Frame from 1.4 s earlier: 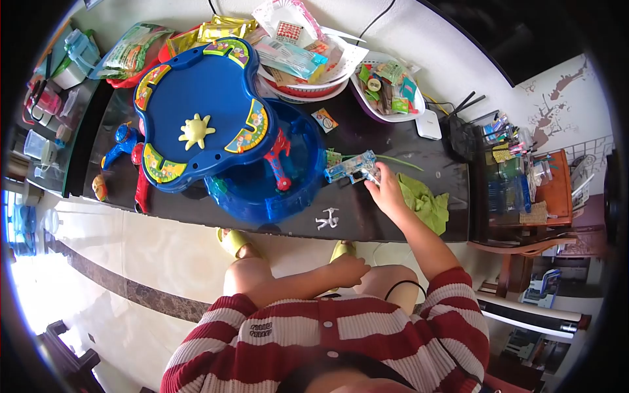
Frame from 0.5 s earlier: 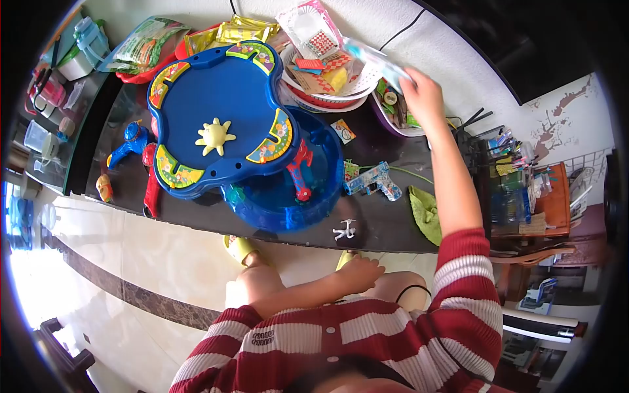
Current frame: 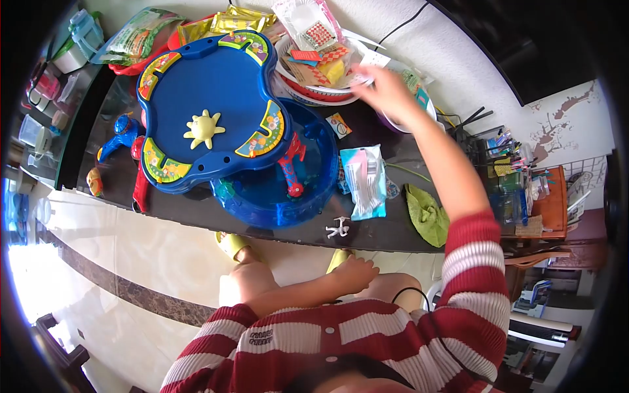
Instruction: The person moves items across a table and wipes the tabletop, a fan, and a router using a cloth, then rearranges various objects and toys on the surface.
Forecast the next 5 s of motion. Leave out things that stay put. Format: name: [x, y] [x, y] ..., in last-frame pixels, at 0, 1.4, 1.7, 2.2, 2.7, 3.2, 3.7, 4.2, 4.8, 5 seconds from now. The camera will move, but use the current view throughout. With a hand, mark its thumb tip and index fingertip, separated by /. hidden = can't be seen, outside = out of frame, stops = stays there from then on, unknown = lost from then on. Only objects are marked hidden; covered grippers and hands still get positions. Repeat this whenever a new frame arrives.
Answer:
blue toy game tray: [208, 108] [208, 108] [208, 108] [210, 110] [363, 145] [417, 259] [326, 246] [255, 244] [203, 241] [203, 241]
pink pack of white paper plates: [307, 22] [339, 60] [342, 63] [323, 61] stops
pale yellow sun-shaped toy: [203, 128] [203, 128] [203, 128] [203, 128] [355, 197] [436, 288] [369, 266] [424, 185] [375, 50] [317, 64]
left hand: [363, 286]/[370, 274] [366, 286]/[374, 272] [364, 278]/[371, 262] [370, 281]/[374, 266] [382, 296]/[393, 283] [379, 286]/[385, 262] [328, 325]/[324, 287] [255, 349]/[247, 311] [207, 336]/[209, 305] [206, 337]/[210, 307]
right hand: [351, 87]/[354, 71] [363, 38]/[364, 37] [348, 33]/[348, 33] [255, 101]/[280, 95] [452, 179]/[443, 169] [463, 282]/[457, 273] [426, 296]/[436, 282] [416, 199]/[424, 178] [371, 55]/[381, 52] [319, 68]/[327, 54]

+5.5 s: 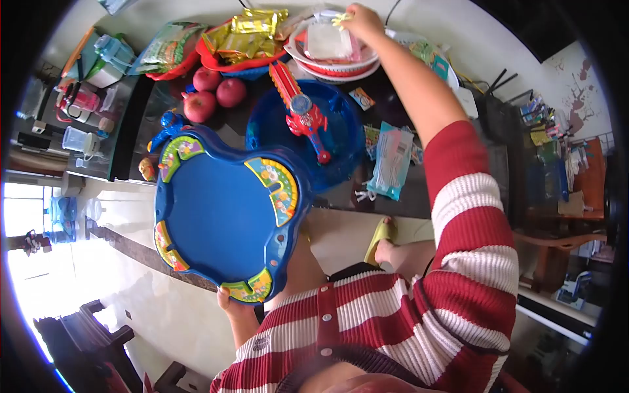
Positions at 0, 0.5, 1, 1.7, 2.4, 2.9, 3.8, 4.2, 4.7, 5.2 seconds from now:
blue toy game tray: [228, 211] [226, 208] [226, 201] [229, 192] [230, 198] [234, 200] [207, 202] [193, 210] [205, 198] [207, 192]
blue patterned toy gun: [416, 153] [416, 153] [416, 153] [416, 153] [416, 153] [416, 153] [416, 153] [416, 153] [386, 145] [395, 142]
teal packet of plastic cutlery: [391, 161] [391, 161] [391, 161] [391, 161] [391, 161] [391, 161] [407, 136] outside [324, 29] [324, 29]
pale yellow sun-shaped toy: [342, 20] [361, 42] stops
small orange picture card: [362, 98] [362, 98] [366, 96] [440, 76] hidden hidden hidden hidden hidden hidden
small round cream-topped item: [407, 64] [407, 64] [407, 64] [407, 64] [404, 52] [372, 29] hidden hidden hidden hidden
left hand: [221, 289]/[226, 265] [223, 290]/[232, 264] [226, 290]/[233, 263] [231, 285]/[242, 257] [232, 279]/[236, 254] [234, 283]/[240, 256] [224, 315]/[223, 283] [210, 310]/[202, 278] [218, 302]/[208, 271] [253, 323]/[233, 293]
right hand: [340, 23]/[347, 16] [376, 54]/[381, 54] [370, 100]/[374, 89] [442, 68]/[442, 70] [410, 50]/[411, 48] [381, 40]/[381, 35] [419, 136]/[436, 122] outside [396, 139]/[398, 133] [418, 178]/[423, 168]

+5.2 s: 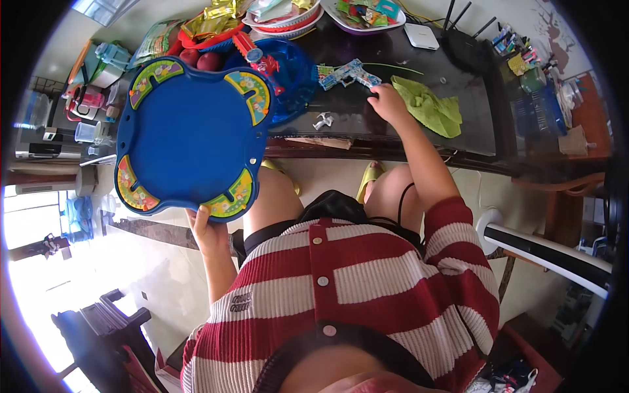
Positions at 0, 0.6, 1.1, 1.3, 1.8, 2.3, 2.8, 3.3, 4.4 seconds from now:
blue toy game tray: [194, 138] [183, 136] [162, 162] [155, 168] [180, 139] [186, 129] [186, 135] [194, 135] [189, 135]
blue patterned toy gun: [350, 75] [360, 26] [277, 5] [276, 10] stops
green plastic plant stem: [388, 65] [388, 65] [388, 65] [388, 65] [388, 65] [392, 47] [410, 52] stops
red and white patterned card: [325, 73] [325, 73] [325, 73] [325, 73] [325, 73] [325, 73] [337, 79] [392, 96] hidden
small white toy figure: [323, 121] [323, 121] [323, 121] [323, 121] [323, 121] [323, 121] [323, 121] [323, 121] [364, 11]
left hand: [204, 205]/[194, 185] [190, 202]/[183, 184] [176, 219]/[174, 203] [170, 223]/[168, 208] [187, 201]/[184, 185] [188, 196]/[189, 179] [189, 203]/[192, 184] [194, 208]/[195, 188] [193, 205]/[190, 187]
right hand: [370, 96]/[373, 88] [372, 45]/[377, 43] [282, 8]/outside [281, 17]/[289, 3] [338, 71]/[337, 59] [360, 60]/[357, 54] [345, 77]/[345, 76] [396, 85]/[393, 94] [360, 16]/[367, 12]

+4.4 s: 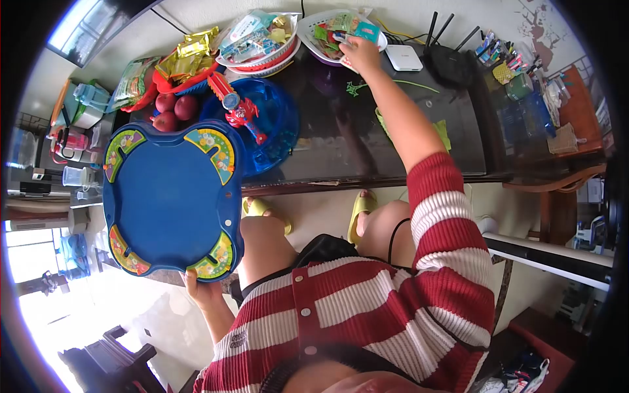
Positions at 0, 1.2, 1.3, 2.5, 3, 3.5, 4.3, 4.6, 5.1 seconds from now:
blue toy game tray: [173, 199] [170, 202] [169, 207] [201, 211] [204, 213] [214, 213] [223, 203] [232, 174] [264, 142]
green plastic plant stem: [398, 82] [374, 72] [354, 70] hidden hidden hidden hidden hidden hidden
red and white patterned card: hidden hidden hidden [243, 29] [337, 83] [438, 176] [339, 145] stops
green cloth: [440, 135] [440, 135] [440, 135] [440, 135] [440, 135] [440, 135] [442, 158] [456, 125] [456, 99]
left hand: [188, 272]/[182, 251] [190, 272]/[181, 249] [191, 273]/[183, 250] [218, 265]/[222, 246] [217, 265]/[222, 246] [219, 266]/[227, 248] [232, 286]/[235, 257] [237, 276]/[244, 244] [267, 239]/[274, 209]
right hand: [339, 47]/[346, 41] [353, 95]/[353, 83] [342, 96]/[339, 81] [240, 28]/[232, 33] [315, 119]/[310, 130] [440, 174]/[440, 175] [409, 148]/[417, 133] [436, 102]/[445, 99] [434, 78]/[439, 70]

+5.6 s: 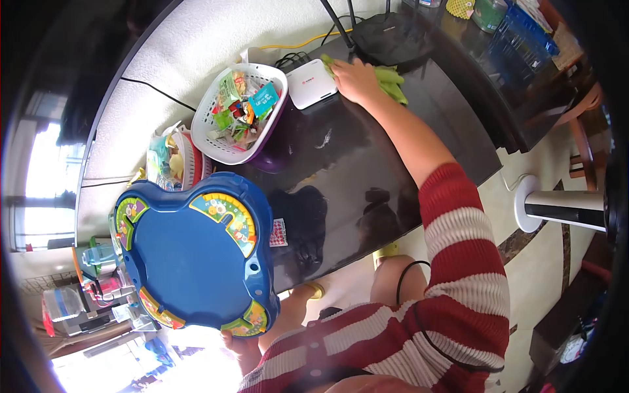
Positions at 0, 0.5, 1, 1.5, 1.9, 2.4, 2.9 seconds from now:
blue toy game tray: [192, 255] [183, 268] [187, 277] [185, 277] [180, 278] [180, 277] [190, 284]
green cloth: [378, 81] [406, 94] [383, 134] [333, 120] [338, 94] [350, 171] [354, 121]
small white router box: [311, 84] [310, 85] [310, 85] [308, 85] [325, 62] [293, 97] [293, 97]
left hand: [220, 336]/[226, 307] [214, 347]/[218, 318] [220, 352]/[222, 325] [221, 358]/[223, 329] [217, 353]/[219, 325] [215, 352]/[221, 328] [223, 360]/[227, 331]
right hand: [339, 78]/[335, 66] [368, 85]/[376, 73] [335, 134]/[336, 119] [288, 124]/[290, 116] [295, 86]/[298, 80] [316, 200]/[309, 189] [308, 136]/[309, 128]

